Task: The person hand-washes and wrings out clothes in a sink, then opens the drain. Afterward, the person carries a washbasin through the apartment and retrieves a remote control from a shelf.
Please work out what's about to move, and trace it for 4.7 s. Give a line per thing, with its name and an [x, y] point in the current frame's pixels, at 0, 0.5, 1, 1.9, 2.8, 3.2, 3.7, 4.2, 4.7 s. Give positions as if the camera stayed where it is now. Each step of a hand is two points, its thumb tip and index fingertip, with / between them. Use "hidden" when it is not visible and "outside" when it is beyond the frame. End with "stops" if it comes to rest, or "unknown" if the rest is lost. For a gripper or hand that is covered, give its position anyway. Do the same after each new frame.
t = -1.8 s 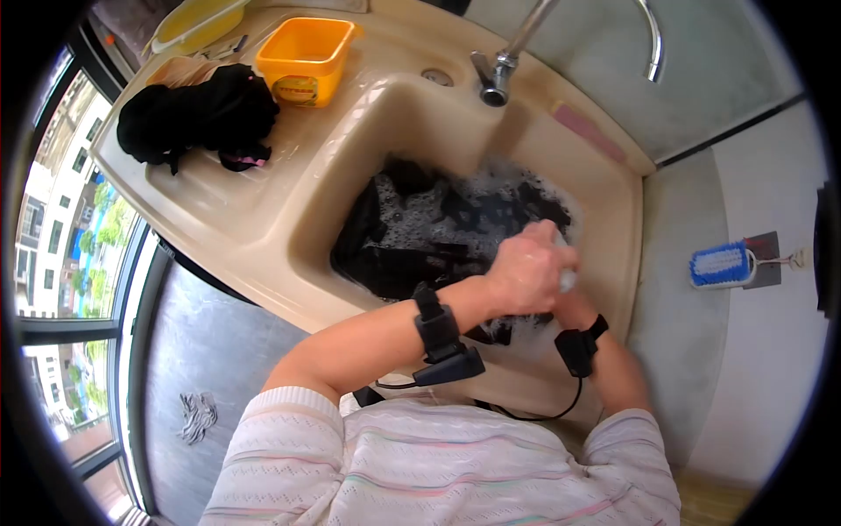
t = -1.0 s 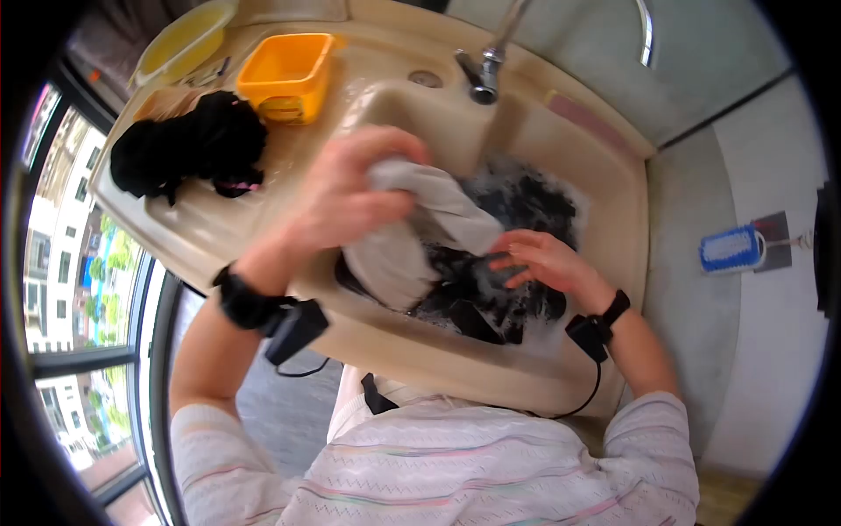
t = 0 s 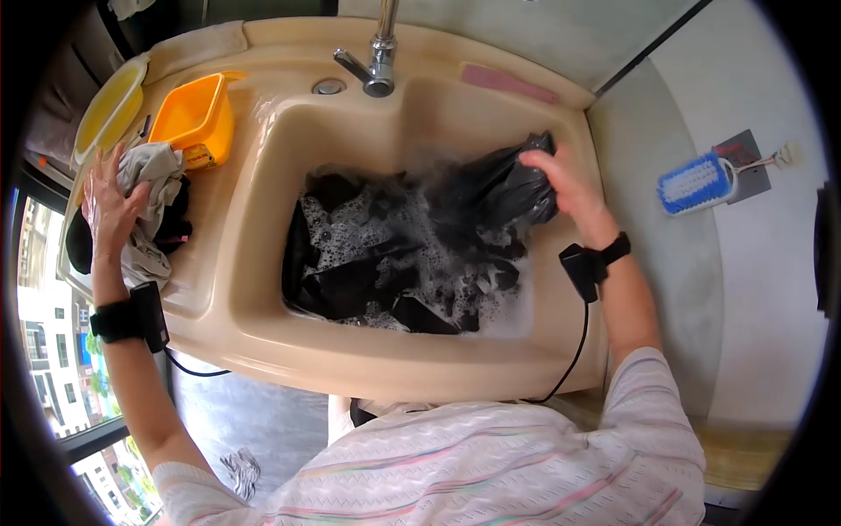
light grey garment: [149, 204] [130, 208] stops
dark grey drawstring shorts: [497, 191] [521, 151] [421, 227] [425, 238] [429, 282] [447, 287] [437, 241] [421, 269] [419, 267]
left hand: [130, 181]/[118, 139] [467, 226]/[455, 176] [342, 220]/[340, 198] [406, 194]/[409, 183] [410, 276]/[429, 260] [431, 286]/[442, 267] [400, 173]/[423, 169] [361, 256]/[377, 220] [386, 231]/[399, 224]
right hand: [525, 151]/[520, 151] [647, 34]/[641, 33] [488, 209]/[502, 200] [454, 222]/[456, 219] [466, 328]/[466, 312] [487, 272]/[516, 280] [546, 228]/[562, 218] [524, 268]/[520, 261] [509, 274]/[509, 258]

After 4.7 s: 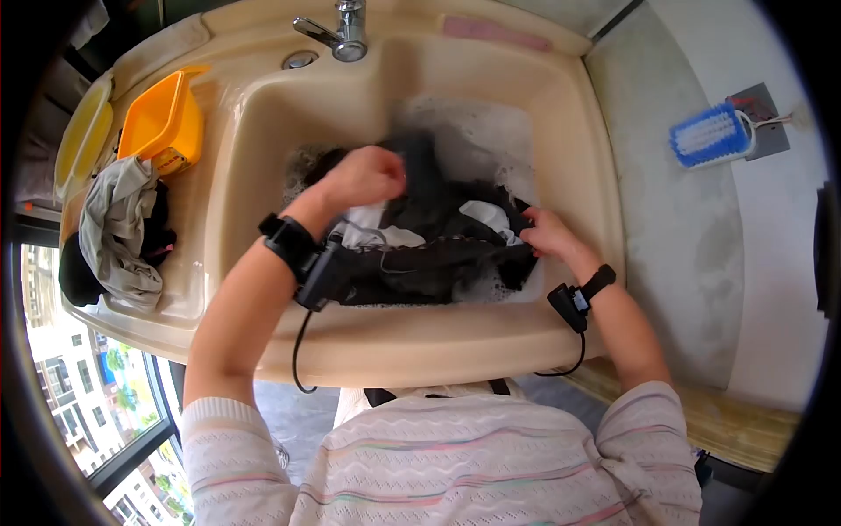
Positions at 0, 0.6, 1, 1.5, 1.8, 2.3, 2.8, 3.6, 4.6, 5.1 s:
dark grey drawstring shorts: [427, 237] [422, 240] [434, 235] [443, 230] [428, 220] [413, 218] [424, 128] [412, 202] [422, 191] [380, 210]
left hand: [387, 201]/[400, 192] [350, 232]/[341, 233] [390, 216]/[389, 208] [381, 174]/[386, 159] [296, 140]/[307, 129] [245, 158]/[256, 142] [108, 20]/outside [351, 204]/[352, 198] [314, 164]/[314, 142] [240, 155]/[251, 147]
right hand: [522, 232]/[520, 215] [520, 225]/[520, 214] [526, 206]/[525, 200] [553, 181]/[550, 176] [577, 168]/[572, 165] [580, 147]/[573, 137] [722, 53]/[708, 25] [478, 195]/[469, 163] [543, 124]/[539, 126] [566, 150]/[567, 154]

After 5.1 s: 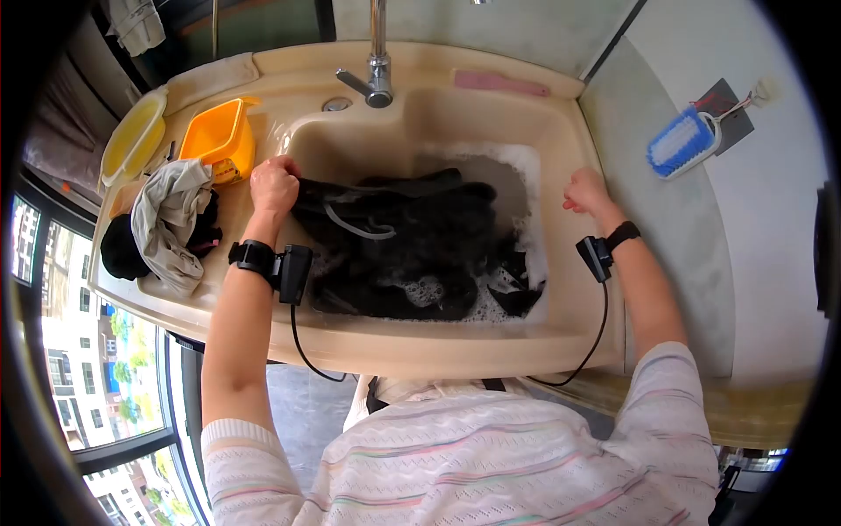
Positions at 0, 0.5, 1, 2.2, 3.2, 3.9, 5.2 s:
dark grey drawstring shorts: [401, 230] [392, 232] [404, 233] [422, 219] [416, 242] [421, 259] [454, 157]
left hand: [288, 174]/[298, 169] [284, 203]/[296, 197] [320, 223]/[311, 228] [317, 221]/[319, 201] [369, 217]/[378, 218] [394, 264]/[400, 244] [384, 160]/[382, 137]
right hand: [561, 181]/[564, 186] [443, 193]/[424, 187] [491, 187]/[499, 174] [525, 172]/[527, 172] [459, 198]/[457, 202] [445, 255]/[434, 243] [550, 95]/[528, 44]

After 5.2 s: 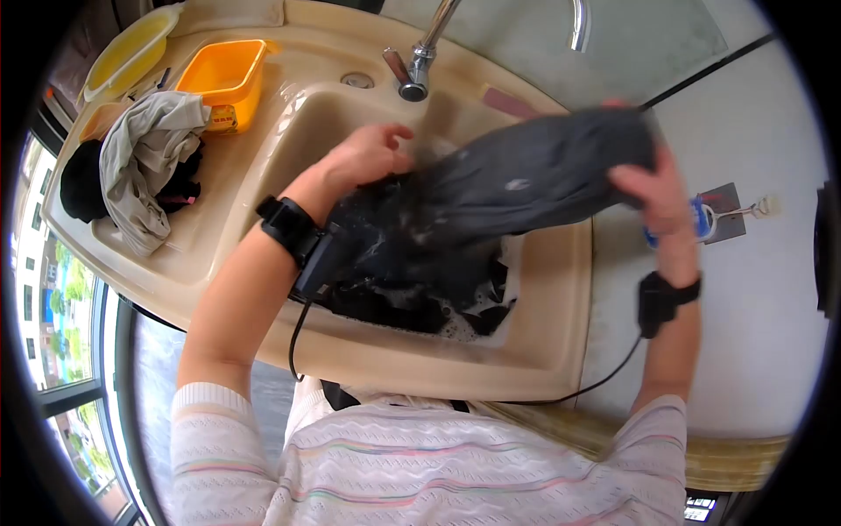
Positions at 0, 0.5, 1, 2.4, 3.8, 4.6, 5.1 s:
dark grey drawstring shorts: [493, 184] [429, 269] [439, 236] [438, 236] [410, 245] [543, 98] [454, 203]
left hand: [408, 160]/[409, 133] [418, 261]/[422, 236] [433, 197]/[441, 206] [412, 232]/[424, 209] [376, 217]/[379, 202] [449, 242]/[434, 143] [405, 192]/[405, 165]
right hand: [617, 169]/[608, 110] [451, 265]/[451, 242] [447, 219]/[452, 199] [488, 225]/[498, 207] [448, 230]/[451, 201] [682, 28]/outside [537, 202]/[530, 193]

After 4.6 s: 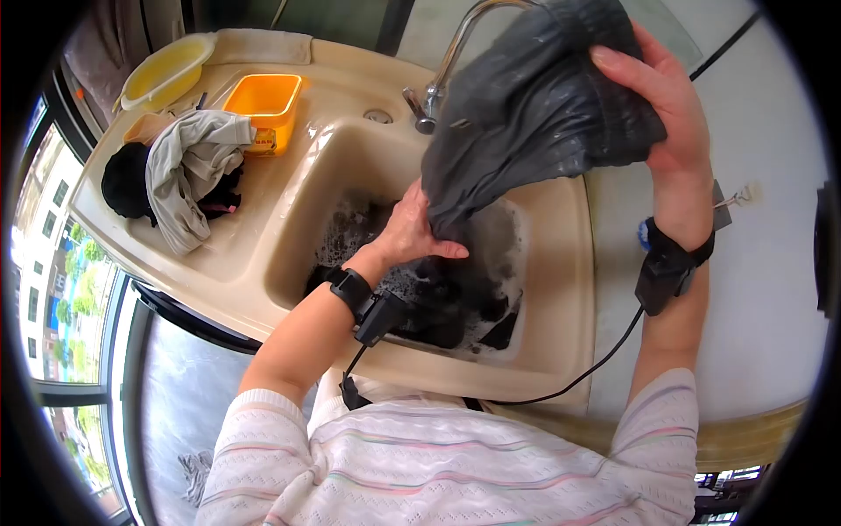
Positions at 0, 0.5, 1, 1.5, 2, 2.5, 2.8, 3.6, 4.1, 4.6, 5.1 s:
dark grey drawstring shorts: [526, 118] [465, 221] [432, 235] [463, 196] [458, 223] [451, 248] [453, 239] [459, 249] [427, 202] [466, 192] [459, 200]
left hand: [461, 248]/[447, 165] [423, 208]/[423, 186] [433, 230]/[431, 206] [463, 238]/[437, 168] [450, 272]/[465, 248] [444, 265]/[428, 211] [442, 229]/[442, 219] [441, 261]/[446, 226] [431, 204]/[420, 178] [457, 239]/[436, 182] [453, 257]/[441, 240]
right hand: [602, 48]/[574, 16] [538, 219]/[532, 212] [412, 246]/[415, 216] [467, 184]/[465, 168] [512, 197]/[464, 158] [443, 205]/[453, 203] [466, 241]/[446, 174] [453, 274]/[447, 261] [393, 263]/[397, 225] [449, 198]/[450, 188] [445, 207]/[443, 201]

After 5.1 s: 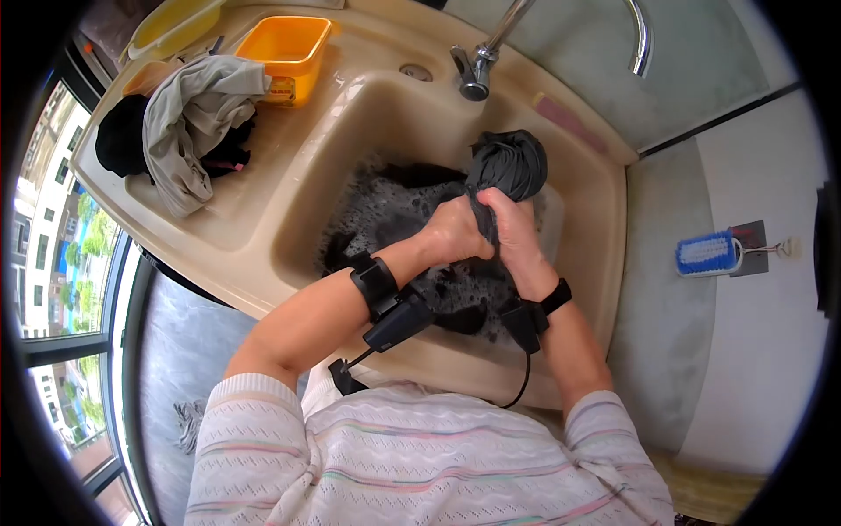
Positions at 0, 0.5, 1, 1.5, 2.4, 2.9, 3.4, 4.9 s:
dark grey drawstring shorts: [499, 180] [490, 179] [484, 181] [432, 135] [149, 90] stops
orange plastic container: [282, 58] [282, 58] [282, 58] [282, 58] [282, 58] [300, 47] [291, 23] [289, 25]
black garment: hidden hidden hidden [407, 286] [407, 286] [407, 286] [407, 286] [448, 249]
left hand: [486, 247]/[475, 224] [477, 246]/[463, 227] [488, 235]/[482, 176] [383, 138]/[399, 75] [300, 33]/outside [321, 28]/outside [313, 9]/outside [450, 208]/[431, 215]
right hand: [485, 190]/[484, 182] [477, 187]/[476, 187] [473, 187]/[462, 183] [496, 207]/[473, 177] [485, 258]/[472, 248] [495, 241]/[483, 236] [471, 221]/[470, 207] [455, 231]/[454, 229]

